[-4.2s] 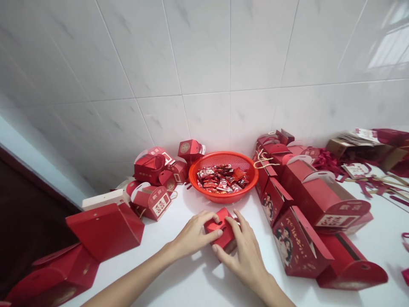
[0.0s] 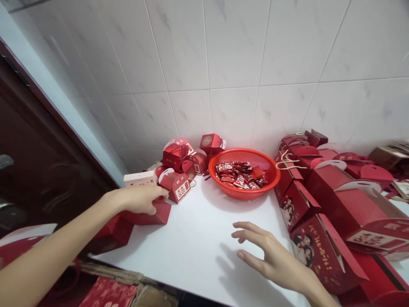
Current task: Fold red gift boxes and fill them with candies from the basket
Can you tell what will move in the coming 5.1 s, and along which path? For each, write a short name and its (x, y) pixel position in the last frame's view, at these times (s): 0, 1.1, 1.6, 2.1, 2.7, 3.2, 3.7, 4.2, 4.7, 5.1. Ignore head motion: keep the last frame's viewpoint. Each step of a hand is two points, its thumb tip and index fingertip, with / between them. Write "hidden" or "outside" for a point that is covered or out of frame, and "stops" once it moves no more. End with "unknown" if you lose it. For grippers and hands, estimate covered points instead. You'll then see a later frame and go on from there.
tall red gift box with handle slot: (148, 213) (245, 227) stops
left hand: (153, 209)/(163, 204) (241, 219)/(250, 225) (239, 174)/(247, 176) (242, 188)/(252, 180) (236, 186)/(240, 182) (249, 184)/(249, 180) (246, 180)/(246, 179) (254, 180)/(257, 181) (247, 174)/(252, 172) (232, 184)/(240, 184)
right hand: (240, 253)/(232, 243) (251, 208)/(250, 215) (260, 206)/(252, 214) (261, 206)/(257, 221) (261, 207)/(259, 222) (261, 207)/(262, 225) stops

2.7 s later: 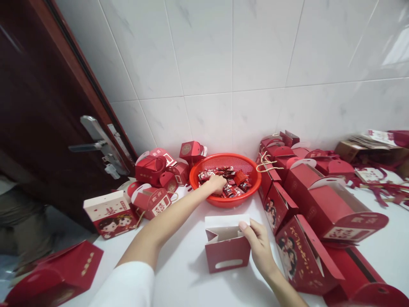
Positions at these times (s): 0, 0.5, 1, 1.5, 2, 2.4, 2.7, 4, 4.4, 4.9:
tall red gift box with handle slot: (228, 246) (226, 245) (227, 245) (227, 246) (227, 245) (226, 246) (227, 245) (227, 247) (227, 246) (247, 218)
handful of red wrapped candies: hidden hidden hidden hidden hidden hidden hidden hidden (225, 176) (218, 163)
left hand: (219, 195)/(224, 191) (232, 191)/(232, 187) (229, 188)/(229, 186) (237, 187)/(240, 187) (230, 181)/(235, 178) (214, 195)/(222, 193) (220, 198)/(230, 193) (219, 161)/(219, 164) (226, 181)/(231, 176) (229, 166)/(228, 161)
right hand: (240, 220)/(241, 237) (240, 220)/(244, 239) (240, 220)/(241, 239) (240, 220)/(242, 239) (241, 220)/(245, 239) (239, 222)/(243, 240) (240, 221)/(242, 239) (240, 221)/(243, 240) (240, 221)/(244, 240) (259, 203)/(253, 207)

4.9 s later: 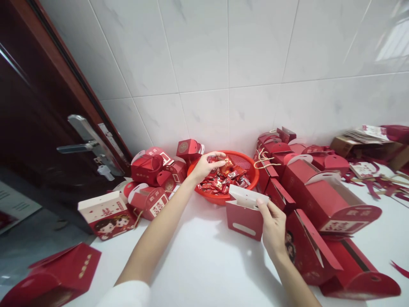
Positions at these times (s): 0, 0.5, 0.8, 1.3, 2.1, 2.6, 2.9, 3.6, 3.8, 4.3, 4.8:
tall red gift box with handle slot: (245, 215) (239, 219) (239, 218) (239, 219) (239, 220) (239, 219) stops
handful of red wrapped candies: (215, 160) (240, 195) (231, 183) (240, 187) hidden hidden hidden hidden hidden hidden hidden
left hand: (226, 163)/(226, 159) (233, 195)/(247, 193) (241, 192)/(250, 183) (253, 193)/(260, 180) (251, 186)/(262, 186) (245, 201)/(249, 197) (249, 201)/(253, 198) (244, 199)/(245, 203) (235, 198)/(238, 193) (236, 212)/(238, 180) (230, 206)/(235, 179)
right hand: (258, 200)/(251, 204) (252, 195)/(246, 199) (251, 196)/(246, 198) (250, 196)/(245, 198) (251, 197)/(246, 200) (251, 197)/(245, 195) (253, 198)/(246, 195) (254, 197)/(247, 198) (253, 196)/(246, 199) (255, 195)/(244, 195) (256, 195)/(244, 194)

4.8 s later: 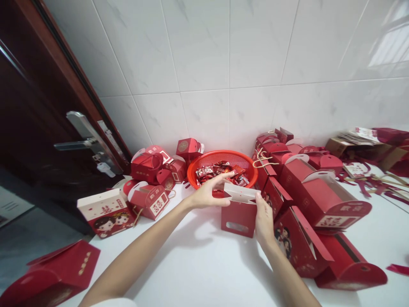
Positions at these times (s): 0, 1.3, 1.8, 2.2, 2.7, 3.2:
left hand: (231, 203)/(236, 176) (185, 171)/(179, 179) unknown
right hand: (256, 192)/(244, 192) (255, 194)/(243, 199) (254, 195)/(244, 201) (254, 199)/(250, 195) (245, 202)/(244, 197) (250, 199)/(243, 200)

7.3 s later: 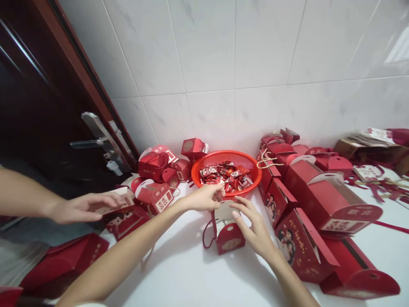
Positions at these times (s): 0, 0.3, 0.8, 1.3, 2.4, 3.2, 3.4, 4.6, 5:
handful of red wrapped candies: hidden hidden hidden hidden (213, 180) (259, 196) (260, 197) (250, 207) (235, 207)
left hand: (215, 206)/(223, 201) (207, 212)/(220, 222) (210, 209)/(224, 204) (223, 186)/(230, 183) (213, 191)/(217, 186) (266, 204)/(253, 202) (255, 176)/(251, 186) (221, 184)/(228, 190) (214, 209)/(208, 208)
right hand: (234, 213)/(227, 206) (240, 210)/(237, 201) (230, 234)/(235, 200) (236, 217)/(236, 199) (237, 214)/(235, 204) (251, 203)/(252, 194) (254, 200)/(256, 197) (243, 206)/(243, 207) (225, 213)/(224, 205)

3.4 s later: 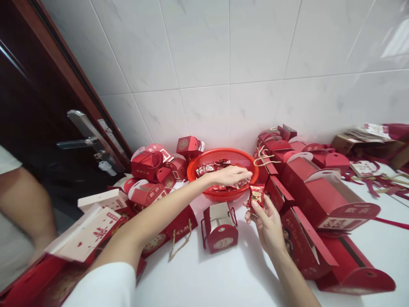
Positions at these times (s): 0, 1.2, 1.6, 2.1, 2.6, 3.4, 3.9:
handful of red wrapped candies: (256, 197) (246, 208) (230, 209) (222, 201) (220, 213) (216, 230) (216, 230)
red wrapped candies: hidden hidden (208, 203) (199, 205) (195, 204) (212, 215) hidden
left hand: (251, 176)/(247, 186) (216, 184)/(223, 191) (208, 211)/(203, 209) (200, 213)/(200, 212) (193, 217)/(202, 203) (216, 223)/(219, 218) (213, 219)/(217, 214)
right hand: (250, 201)/(252, 197) (238, 207)/(239, 208) (219, 216)/(218, 207) (219, 207)/(214, 206) (223, 220)/(221, 223) (218, 237)/(225, 202) (222, 228)/(228, 208)

